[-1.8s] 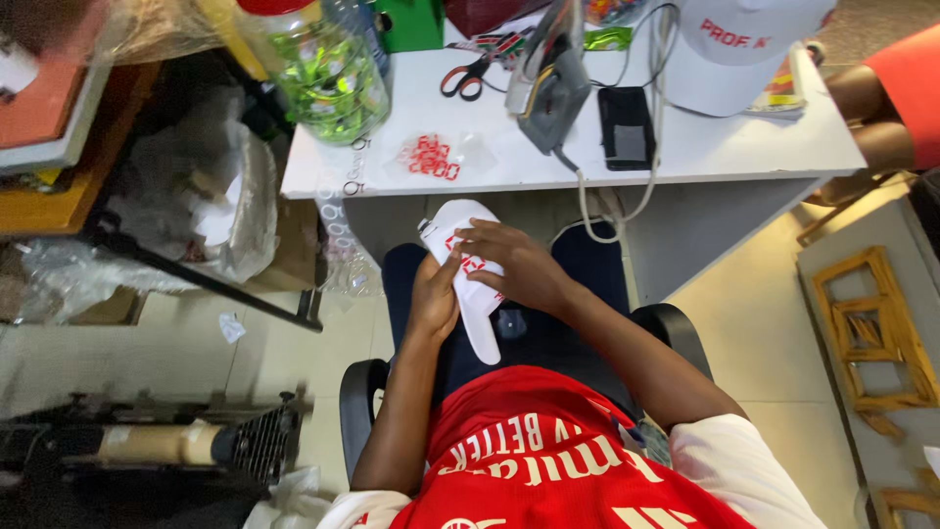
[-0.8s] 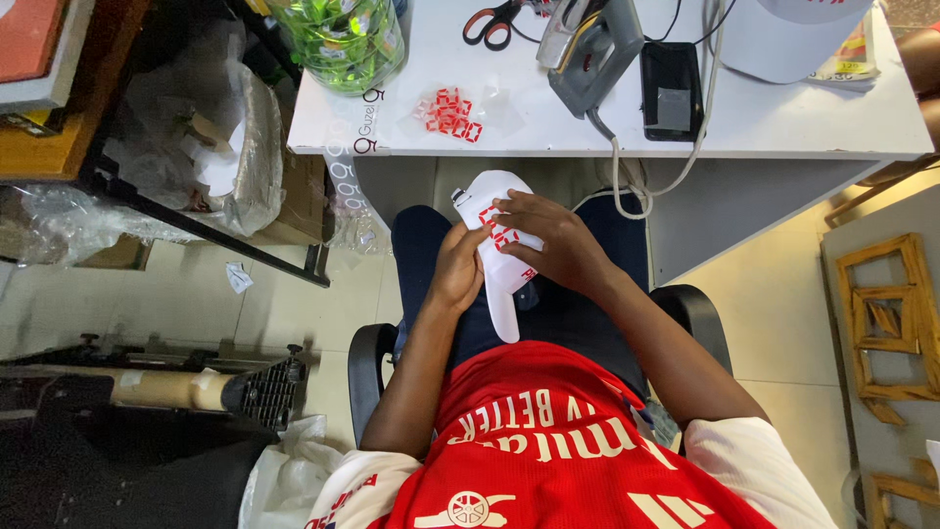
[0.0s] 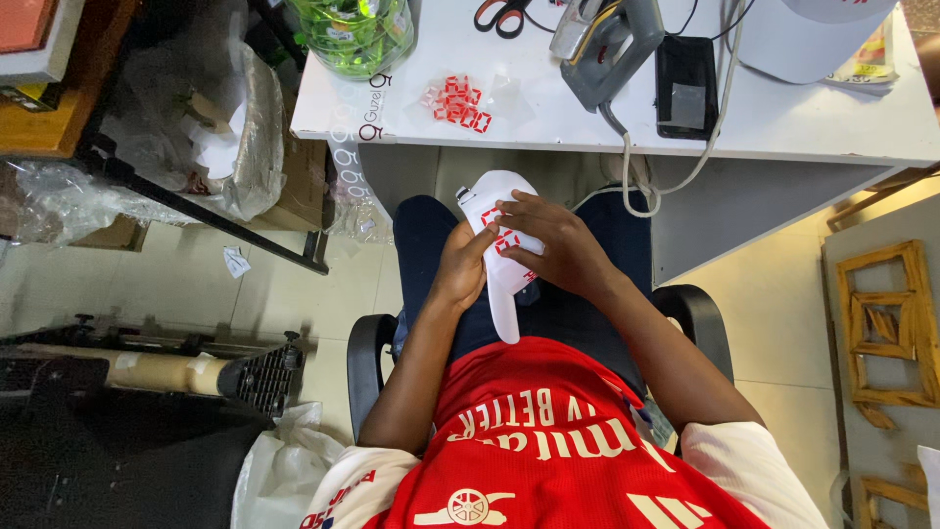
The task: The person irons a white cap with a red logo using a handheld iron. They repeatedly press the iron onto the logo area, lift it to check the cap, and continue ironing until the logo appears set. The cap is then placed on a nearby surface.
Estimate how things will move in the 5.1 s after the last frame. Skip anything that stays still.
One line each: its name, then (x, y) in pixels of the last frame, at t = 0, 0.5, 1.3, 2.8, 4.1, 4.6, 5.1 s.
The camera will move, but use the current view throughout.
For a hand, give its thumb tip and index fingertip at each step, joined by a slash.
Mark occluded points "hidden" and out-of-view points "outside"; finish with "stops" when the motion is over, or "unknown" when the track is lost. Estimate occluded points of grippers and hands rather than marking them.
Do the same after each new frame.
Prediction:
white cap with red 002 logo: (498, 232) (496, 231) (480, 216) (453, 200) (455, 200) (433, 192) (434, 191)
grey and red clothes iron: (607, 46) (607, 46) (600, 32) (499, 251) (496, 253) (494, 244) (491, 247)
left hand: (498, 218)/(507, 212) (493, 225)/(502, 216) (467, 215)/(475, 194) (380, 229)/(456, 190) (377, 229)/(451, 186) (363, 229)/(447, 181) (374, 223)/(449, 183)
right hand: (498, 253)/(493, 218) (500, 254)/(495, 221) (615, 37)/(622, 21) (512, 263)/(531, 248) (509, 274)/(525, 254) (507, 256)/(531, 243) (504, 267)/(524, 251)

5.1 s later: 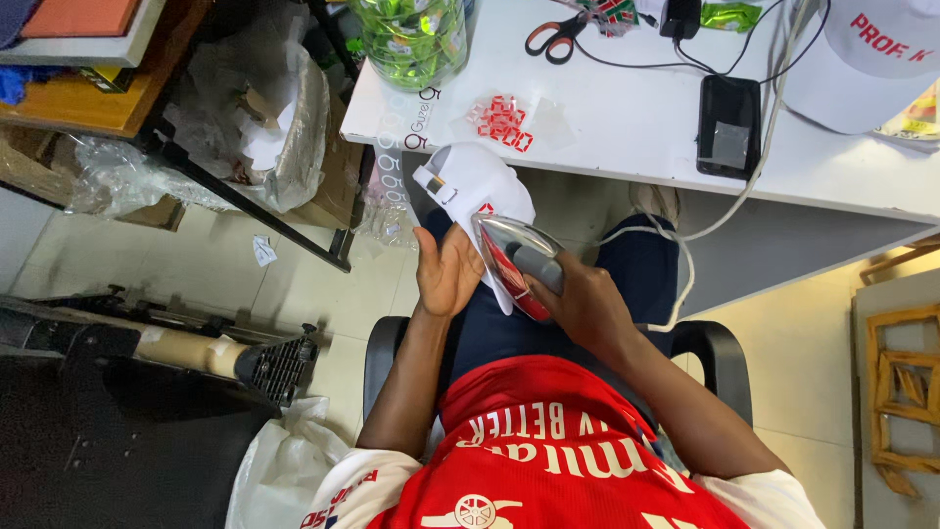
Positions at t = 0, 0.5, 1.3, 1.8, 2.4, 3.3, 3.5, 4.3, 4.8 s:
white cap with red 002 logo: (474, 201) (469, 210) (487, 215) (477, 234) (482, 243) (487, 231) (488, 231) (498, 236) (500, 234)
grey and red clothes iron: (523, 262) (545, 265) (540, 264) (551, 271) (533, 287) (532, 283) (529, 279) (536, 285) (539, 288)
left hand: (414, 226)/(490, 195) (430, 215)/(454, 192) (454, 219)/(486, 202) (471, 254)/(473, 236) (469, 251)/(481, 260) (452, 237)/(485, 237) (438, 237)/(490, 227) (451, 246)/(500, 236) (459, 246)/(501, 249)
right hand: (533, 282)/(555, 269) (559, 274)/(579, 271) (544, 289)/(564, 275) (557, 286)/(578, 274) (532, 300)/(552, 285) (539, 295)/(557, 282) (536, 293)/(555, 281) (544, 298)/(565, 284) (541, 301)/(564, 287)

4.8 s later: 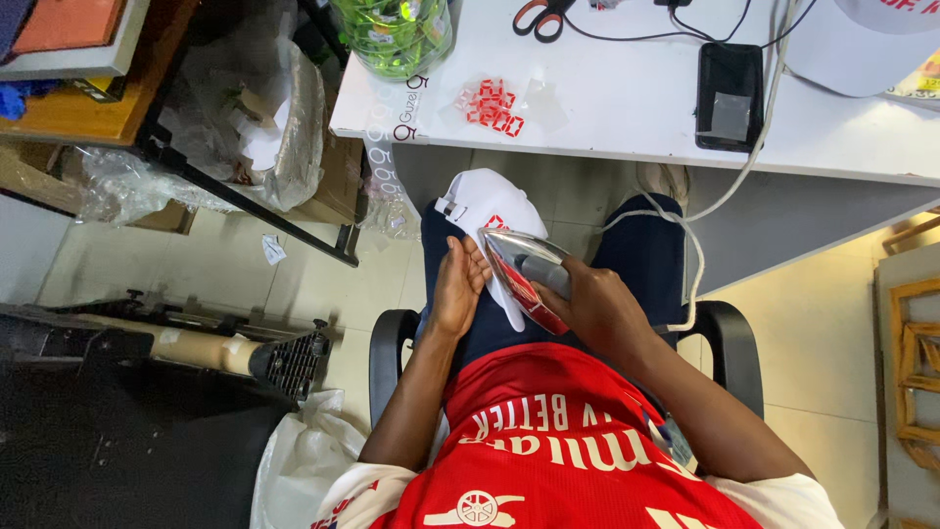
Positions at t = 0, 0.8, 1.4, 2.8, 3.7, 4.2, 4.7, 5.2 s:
white cap with red 002 logo: (492, 222) (476, 220) (475, 222) (474, 218) (457, 235) (449, 232) (462, 230) (466, 232)
left hand: (451, 236)/(494, 236) (437, 233)/(473, 210) (452, 241)/(479, 230) (461, 235)/(486, 228) (463, 237)/(447, 216) (442, 236)/(438, 222) (444, 238)/(454, 243) (452, 243)/(461, 245)
right hand: (535, 288)/(558, 273) (544, 275)/(570, 269) (541, 280)/(568, 272) (541, 286)/(563, 276) (548, 285)/(574, 282) (524, 289)/(544, 274) stops

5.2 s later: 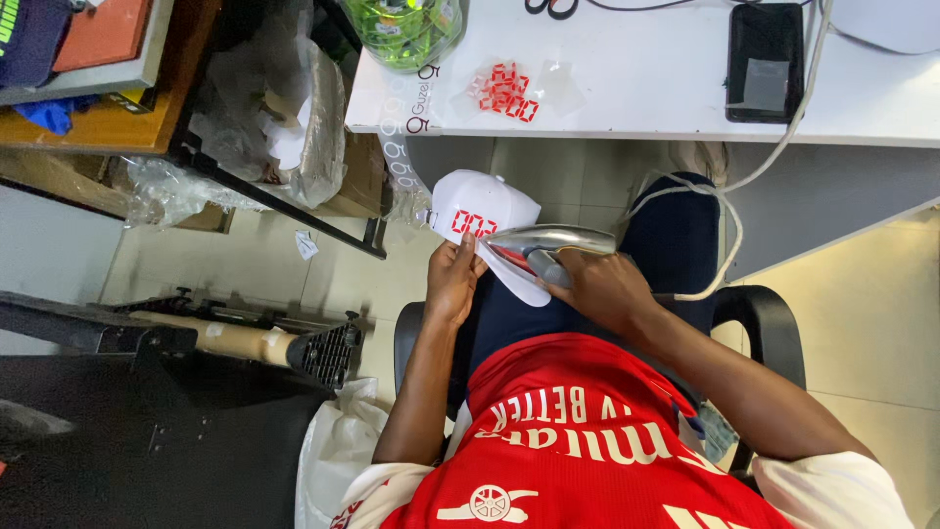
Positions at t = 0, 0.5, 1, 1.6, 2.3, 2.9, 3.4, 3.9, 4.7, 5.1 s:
left hand: (469, 233)/(479, 235) (461, 234)/(476, 246) (451, 229)/(471, 248) (467, 231)/(477, 249) (470, 232)/(482, 262) (460, 224)/(490, 239) (443, 230)/(487, 237) (454, 236)/(486, 241) (462, 233)/(490, 235) (463, 236)/(493, 240)
right hand: (547, 285)/(564, 265) (543, 283)/(562, 264) (546, 282)/(570, 265) (546, 278)/(568, 262) (553, 276)/(572, 260) (550, 276)/(567, 261) (545, 272)/(562, 255) stops

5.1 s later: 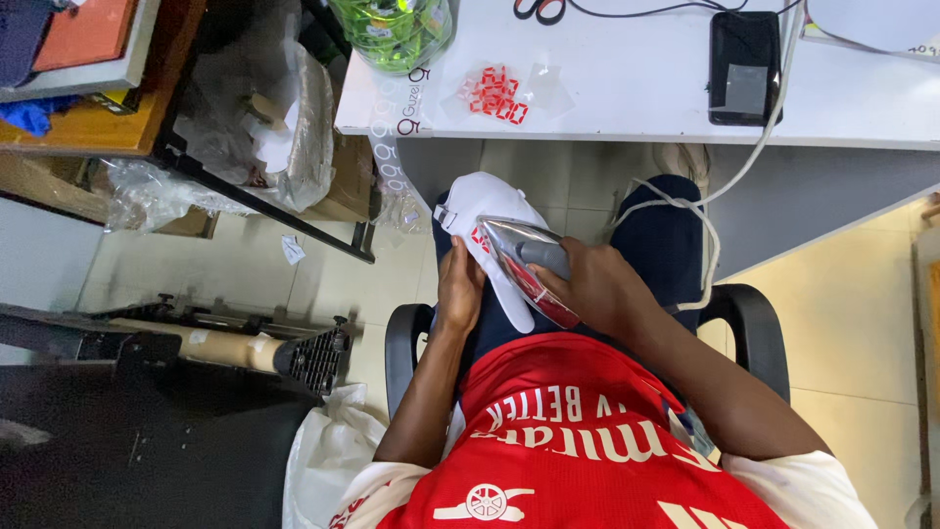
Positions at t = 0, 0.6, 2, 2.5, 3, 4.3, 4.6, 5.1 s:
left hand: (454, 236)/(484, 240) (444, 230)/(479, 230) (445, 236)/(476, 232) (450, 234)/(470, 219) (462, 235)/(462, 216) (462, 238)/(478, 240) (464, 246)/(476, 261) (466, 244)/(477, 269)
right hand: (533, 265)/(561, 254) (533, 269)/(555, 254) (533, 266)/(558, 246) (538, 257)/(557, 239) (543, 263)/(561, 250) (546, 275)/(562, 252) (549, 278)/(562, 264) (545, 285)/(556, 261)

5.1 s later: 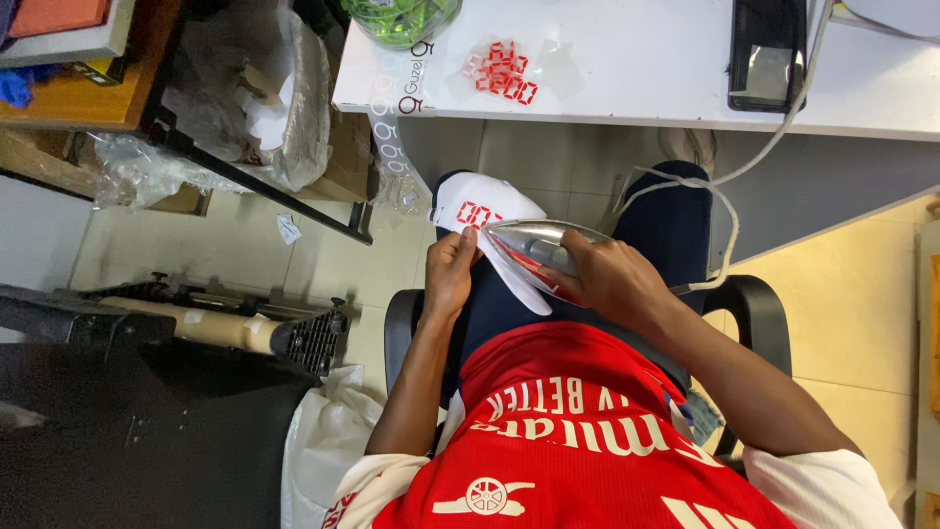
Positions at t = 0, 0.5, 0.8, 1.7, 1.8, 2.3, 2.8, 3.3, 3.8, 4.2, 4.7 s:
left hand: (469, 230)/(480, 257) (476, 231)/(488, 252) (461, 221)/(499, 244) (460, 221)/(491, 257) (465, 219)/(493, 259) (453, 219)/(472, 241) (477, 231)/(493, 244) (460, 232)/(479, 221) (449, 228)/(473, 206) (459, 229)/(492, 215) (455, 231)/(486, 213)
right hand: (551, 275)/(564, 251) (551, 275)/(568, 253) (546, 274)/(565, 254) (546, 272)/(564, 252) (544, 272)/(563, 255) (568, 266)/(588, 246) (553, 270)/(571, 249) stops

